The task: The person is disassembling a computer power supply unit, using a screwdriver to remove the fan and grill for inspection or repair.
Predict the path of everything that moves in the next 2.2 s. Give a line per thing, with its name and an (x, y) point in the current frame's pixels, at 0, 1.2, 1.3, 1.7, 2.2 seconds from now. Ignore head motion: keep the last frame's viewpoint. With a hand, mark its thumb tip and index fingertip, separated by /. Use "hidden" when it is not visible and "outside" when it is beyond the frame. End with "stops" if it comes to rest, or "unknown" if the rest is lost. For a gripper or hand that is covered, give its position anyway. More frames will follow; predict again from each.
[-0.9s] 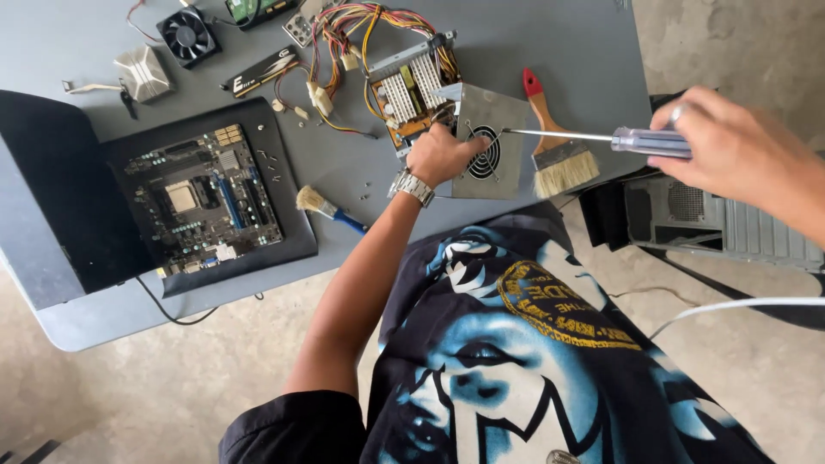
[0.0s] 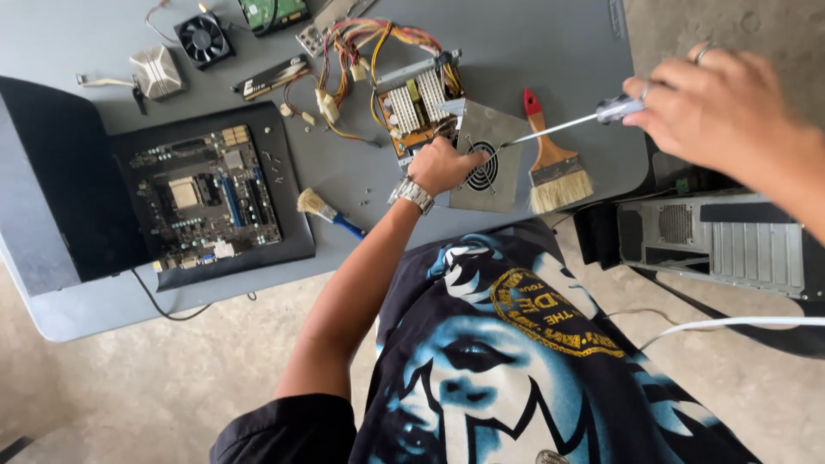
long screwdriver with clear handle: (603, 113) (590, 198) (570, 206) (547, 214) (529, 208)
metal power supply cover with fan grill: (490, 156) (468, 167) stops
left hand: (488, 153)/(452, 169) (406, 172)/(413, 159) (406, 170)/(415, 160) (409, 175)/(416, 172) (389, 173)/(407, 164)
right hand: (635, 113)/(642, 89) (615, 225)/(620, 184) (593, 231)/(594, 190) (566, 233)/(568, 198) (550, 229)/(550, 194)

